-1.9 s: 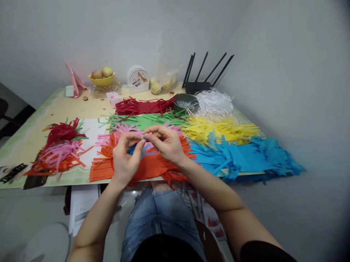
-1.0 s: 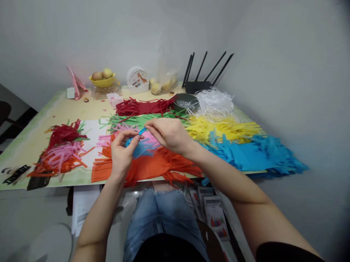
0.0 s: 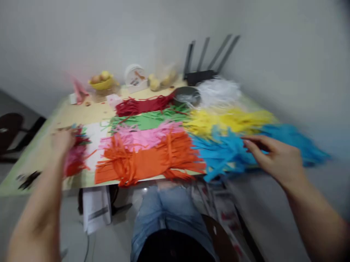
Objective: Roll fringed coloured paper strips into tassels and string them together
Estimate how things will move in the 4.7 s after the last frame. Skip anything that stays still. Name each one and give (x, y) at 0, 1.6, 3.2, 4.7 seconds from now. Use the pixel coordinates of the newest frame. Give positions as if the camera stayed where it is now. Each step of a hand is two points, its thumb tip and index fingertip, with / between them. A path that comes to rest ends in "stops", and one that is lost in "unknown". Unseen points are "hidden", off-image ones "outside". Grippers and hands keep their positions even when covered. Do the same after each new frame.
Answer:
blue fringed paper tassel: (77, 132) hidden (67, 134) (67, 134)
blue fringed paper strip: hidden (269, 145) (156, 111) (146, 142)
left hand: (81, 133)/(79, 137) (269, 151)/(263, 146) (140, 118)/(136, 113) (119, 145)/(128, 138)
right hand: (242, 142)/(236, 140) (282, 156)/(271, 147) (301, 119)/(287, 112) (182, 130)/(169, 135)

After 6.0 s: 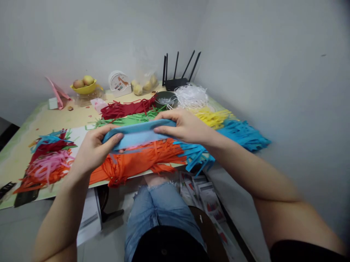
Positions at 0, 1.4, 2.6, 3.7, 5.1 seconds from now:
blue fringed paper strip: (138, 133) (139, 139) (142, 141) stops
left hand: (125, 137)/(124, 135) (125, 143)/(125, 145) (128, 146)/(128, 147) (135, 141)/(136, 140) (129, 145)/(133, 147)
right hand: (154, 131)/(153, 131) (157, 137)/(151, 139) (157, 137)/(151, 140) (145, 142)/(138, 137) (153, 142)/(146, 145)

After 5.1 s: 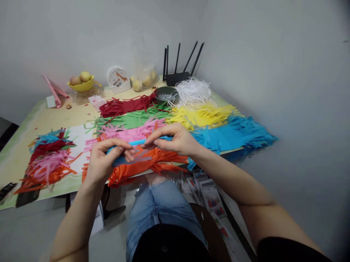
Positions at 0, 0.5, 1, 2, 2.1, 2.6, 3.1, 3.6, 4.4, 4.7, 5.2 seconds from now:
blue fringed paper strip: (138, 143) (140, 147) (134, 141) (141, 125) (144, 119) (137, 102) (138, 103) (138, 103) (123, 137) (119, 147) (103, 153)
left hand: (127, 147)/(130, 149) (137, 148)/(139, 149) (128, 140)/(133, 137) (138, 123)/(136, 131) (140, 118)/(137, 127) (130, 101)/(128, 107) (135, 103)/(133, 107) (137, 107)/(135, 109) (127, 134)/(120, 133) (125, 138)/(124, 136) (119, 139)/(119, 142)
right hand: (152, 143)/(145, 147) (153, 154)/(143, 153) (135, 145)/(134, 145) (135, 123)/(135, 123) (136, 118)/(136, 120) (162, 79)/(162, 81) (164, 90)/(165, 89) (143, 107)/(142, 106) (123, 133)/(124, 131) (120, 136)/(120, 138) (111, 127)/(115, 129)

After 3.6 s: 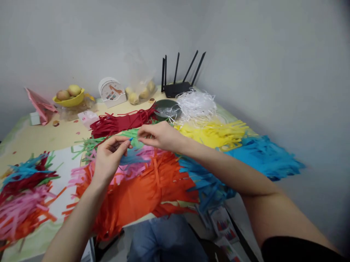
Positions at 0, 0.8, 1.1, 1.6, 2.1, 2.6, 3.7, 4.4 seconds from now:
blue fringed paper strip: (131, 155) (119, 211) (117, 222) (106, 221) outside (30, 166) stops
left hand: (132, 143)/(130, 143) (114, 210)/(105, 197) (110, 218)/(113, 198) (101, 217)/(105, 210) (16, 174)/(20, 170) (97, 144)/(103, 138) (214, 141)/(207, 137) (210, 138)/(208, 137)
right hand: (140, 138)/(139, 136) (106, 216)/(112, 195) (102, 226)/(104, 215) (83, 217)/(96, 199) (146, 200)/(144, 190) (231, 147)/(226, 148) (226, 135)/(222, 136) (227, 135)/(223, 135)

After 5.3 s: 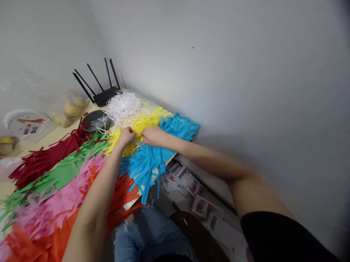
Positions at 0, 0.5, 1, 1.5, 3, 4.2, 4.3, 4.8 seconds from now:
yellow fringed paper strip: (138, 131) (136, 128) (119, 121) (15, 160) outside outside outside outside
left hand: (133, 134)/(134, 134) (131, 130)/(133, 130) (93, 123)/(94, 124) outside outside/(12, 260) outside outside outside
right hand: (143, 135)/(142, 136) (138, 139)/(138, 137) (130, 144)/(130, 127) (130, 116)/(132, 120) outside outside outside/(58, 261) outside

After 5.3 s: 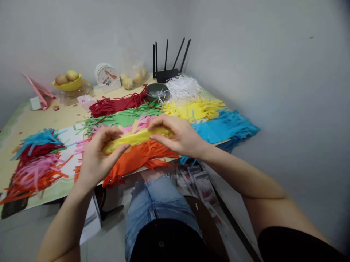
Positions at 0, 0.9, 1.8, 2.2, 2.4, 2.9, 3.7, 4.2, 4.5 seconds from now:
yellow fringed paper strip: (136, 138) (136, 139) (135, 142) (134, 144) (133, 142) (124, 133) (118, 106) (119, 108) (122, 108)
left hand: (127, 145)/(124, 140) (119, 147)/(123, 150) (122, 148)/(123, 148) (123, 152)/(127, 153) (130, 144)/(133, 143) (117, 137)/(125, 134) (103, 88)/(104, 91) (117, 90)/(115, 94) (123, 92)/(120, 96)
right hand: (151, 136)/(148, 133) (155, 136)/(151, 141) (151, 141)/(145, 142) (150, 141)/(142, 146) (146, 142)/(137, 147) (122, 138)/(125, 139) (128, 77)/(127, 81) (147, 93)/(149, 90) unknown

